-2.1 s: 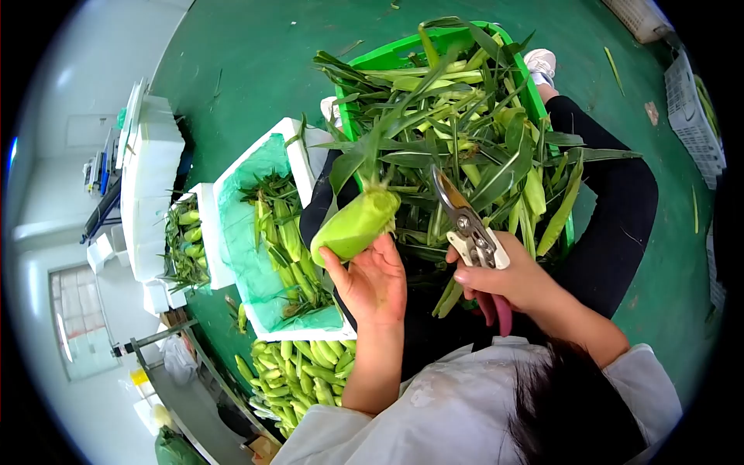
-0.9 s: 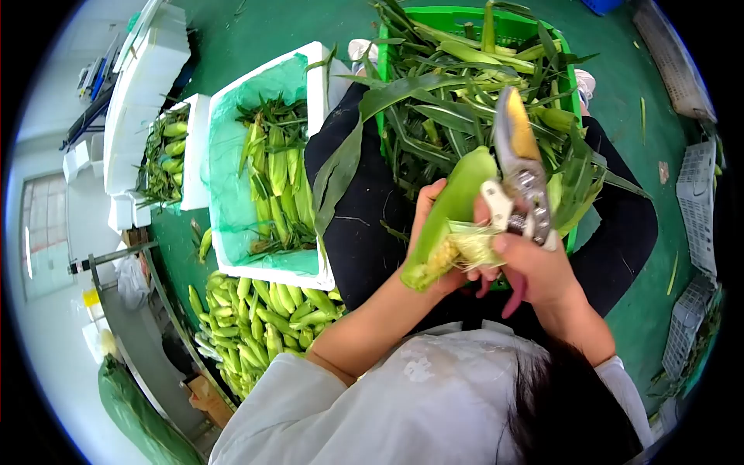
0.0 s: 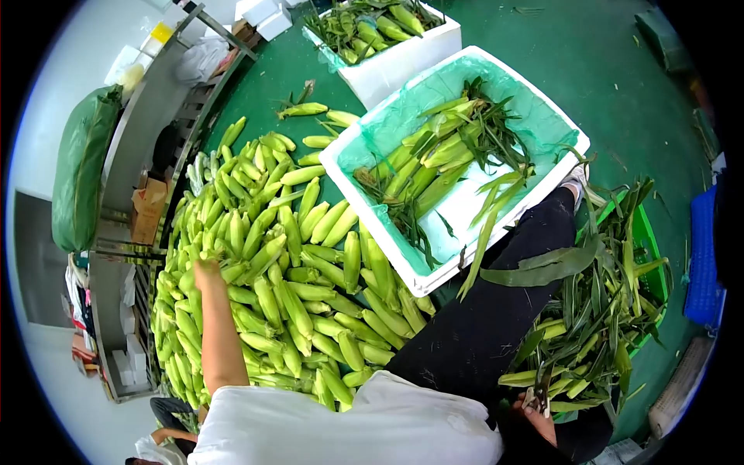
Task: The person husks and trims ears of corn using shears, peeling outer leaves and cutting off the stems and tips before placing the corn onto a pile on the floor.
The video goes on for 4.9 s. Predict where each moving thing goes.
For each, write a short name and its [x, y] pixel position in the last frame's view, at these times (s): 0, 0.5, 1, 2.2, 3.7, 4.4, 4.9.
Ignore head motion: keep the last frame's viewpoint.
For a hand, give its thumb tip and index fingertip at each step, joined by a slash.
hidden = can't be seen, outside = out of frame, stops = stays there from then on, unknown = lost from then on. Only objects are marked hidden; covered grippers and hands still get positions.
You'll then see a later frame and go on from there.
pruning shears with pink handles: [538, 395] [559, 381] [584, 362] [634, 381] [530, 400] [565, 394] [571, 380]
ear of corn: [435, 192] [447, 178] [552, 202] [609, 374] [287, 216] hidden hidden
ear of corn: hidden hidden hidden hidden [496, 174] [474, 140] [535, 192]
left hand: [194, 258]/[201, 260] [441, 196]/[432, 188] [525, 191]/[536, 187] [573, 393]/[591, 348] [276, 201]/[289, 205] [463, 163]/[446, 143] [476, 170]/[512, 179]
right hand: [527, 407]/[523, 396] [545, 396]/[537, 389] [564, 380]/[581, 340] [629, 379]/[634, 360] [510, 431]/[515, 389] [550, 399]/[537, 381] [550, 401]/[555, 367]

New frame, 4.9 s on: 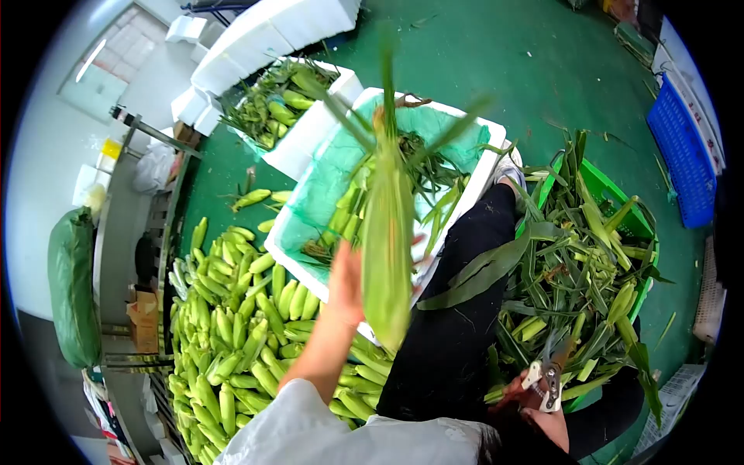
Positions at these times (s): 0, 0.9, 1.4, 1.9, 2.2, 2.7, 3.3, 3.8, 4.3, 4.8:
pruning shears with pink handles: [546, 381] [591, 394] [574, 396] [583, 394] [592, 373] [588, 363] [584, 366] [631, 367] [626, 387] [618, 383]
ear of corn: [387, 238] [581, 373] [625, 334] [594, 344] [587, 341] [598, 341] [551, 327] [547, 337] [567, 363] [553, 366]
left hand: [344, 234]/[399, 220] [544, 398]/[568, 361] [592, 300]/[585, 269] [530, 299]/[556, 293] [546, 334]/[565, 305] [542, 288]/[548, 282] [539, 277]/[564, 281] [569, 350]/[575, 320] [561, 366]/[598, 343] [562, 400]/[584, 363]
right hand: [525, 410]/[525, 373] [578, 412]/[588, 393] [565, 410]/[564, 376] [559, 406]/[589, 372] [569, 384]/[591, 355] [574, 373]/[575, 364] [564, 384]/[575, 354] [626, 364]/[643, 348] [607, 402]/[613, 382] [597, 398]/[602, 377]

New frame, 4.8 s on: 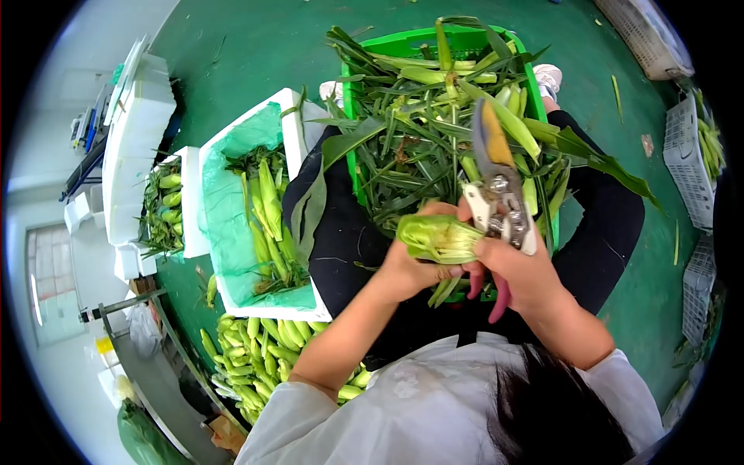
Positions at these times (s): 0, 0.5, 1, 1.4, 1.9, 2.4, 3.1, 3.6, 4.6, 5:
pruning shears with pink handles: [502, 207] [531, 220] [518, 201] [367, 348] [404, 292] [525, 264] [358, 240] [521, 224] [528, 244] [493, 209]
ear of corn: [439, 238] [438, 240] [422, 243] [351, 288] [255, 426] hidden hidden hidden hidden hidden
ear of corn: [270, 198] [270, 198] [270, 198] [270, 198] [270, 198] [265, 186] [276, 233] [393, 240] [349, 221] [335, 247]
left hand: [462, 269]/[457, 214] [464, 281]/[436, 211] [363, 222]/[368, 186] [337, 273]/[386, 267] [244, 409]/[248, 408] [272, 198]/[262, 204] [260, 257]/[265, 236] [363, 254]/[396, 232] [320, 194]/[372, 177] [307, 232]/[331, 212]
right hand: [476, 248]/[466, 219] [492, 255]/[478, 218] [517, 219]/[487, 186] [358, 348]/[340, 317] [399, 322]/[393, 290] [496, 276]/[482, 274] [354, 290]/[342, 227] [500, 260]/[491, 236] [542, 290]/[480, 278] [476, 223]/[470, 207]

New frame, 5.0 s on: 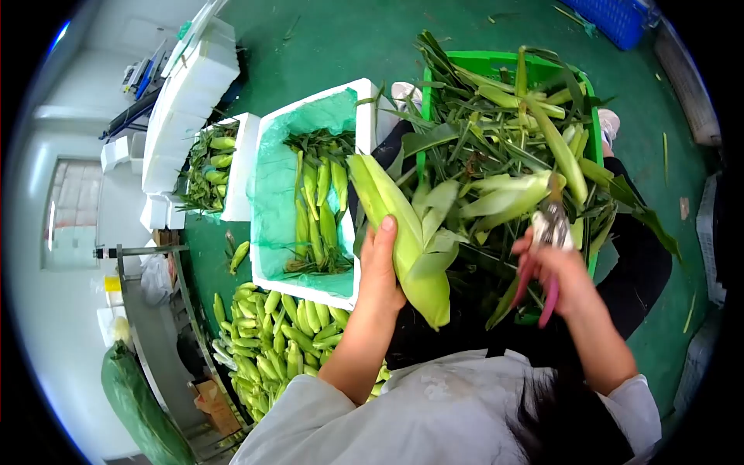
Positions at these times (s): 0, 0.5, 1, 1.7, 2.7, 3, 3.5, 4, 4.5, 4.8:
pruning shears with pink handles: [552, 235] [551, 261] [586, 230] [627, 209] [516, 264] [496, 266] [472, 225] [559, 259] [590, 155] [603, 261]
ear of corn: [403, 238] [430, 219] [398, 213] [362, 246] hidden hidden hidden hidden hidden hidden
ear of corn: hidden hidden hidden hidden [298, 222] [325, 217] [410, 210] [498, 252] [459, 215] [400, 189]
left hand: [387, 217]/[406, 205] [402, 186]/[430, 185] [366, 203]/[407, 185] [322, 239]/[351, 215] [304, 226]/[294, 228] [327, 231]/[308, 227] [410, 257]/[393, 210] [498, 285]/[496, 249] [441, 188]/[481, 193] [443, 191]/[398, 146]
right hand: [537, 243]/[532, 228] [528, 296]/[531, 240] [567, 263]/[562, 229] [611, 204]/[593, 206] [499, 270]/[491, 265] [489, 278]/[485, 259] [462, 252]/[463, 187] [547, 278]/[548, 263] [583, 173]/[594, 145] [587, 303]/[559, 239]

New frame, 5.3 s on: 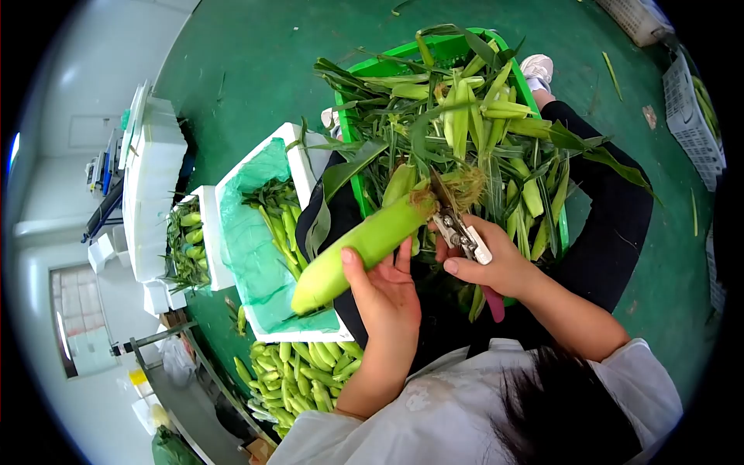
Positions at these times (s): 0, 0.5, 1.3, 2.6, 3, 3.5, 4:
pruning shears with pink handles: [463, 236] [495, 226] [480, 245] [603, 218] [549, 296] [462, 229] [465, 164]
ear of corn: [363, 250] [385, 232] [431, 256] [517, 266] [482, 258] [363, 218] [279, 419]
left hand: [346, 256]/[359, 229] [342, 226]/[382, 214] [435, 250]/[423, 248] [493, 254]/[493, 233] [456, 256]/[513, 267] [385, 272]/[359, 232] [286, 419]/[289, 421]
right hand: [443, 267]/[440, 236] [466, 260]/[461, 239] [456, 266]/[457, 239] [596, 235]/[585, 209] [510, 306]/[523, 266] [439, 254]/[447, 220] [449, 170]/[455, 155]

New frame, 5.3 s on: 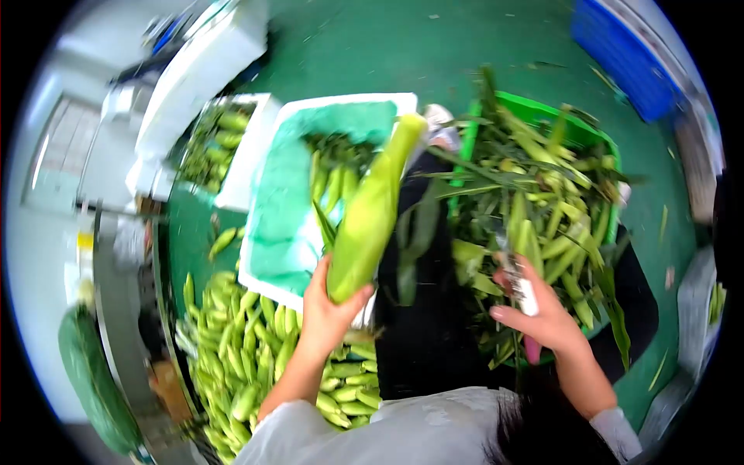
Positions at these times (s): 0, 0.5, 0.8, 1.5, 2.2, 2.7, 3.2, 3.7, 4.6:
pruning shears with pink handles: [518, 287] [575, 305] [625, 299] [572, 328] [575, 317] [567, 358] [578, 340] [625, 321] [612, 320]
ear of corn: [370, 215] [507, 292] [537, 288] [529, 275] [516, 312] [516, 332] [540, 333] [554, 332] [524, 347]
left hand: [368, 287]/[343, 258] [478, 351]/[474, 314] [500, 331]/[508, 279] [516, 257]/[529, 239] [513, 342]/[518, 298] [505, 344]/[521, 346] [533, 364]/[537, 345] [521, 338]/[551, 296] [477, 381]/[494, 323]
right hand: [498, 317]/[509, 259] [564, 315]/[570, 297] [605, 313]/[615, 289] [554, 342]/[558, 310] [558, 346]/[571, 287] [558, 392]/[544, 346] [576, 338]/[566, 329] [605, 336]/[597, 317] [579, 342]/[578, 307]

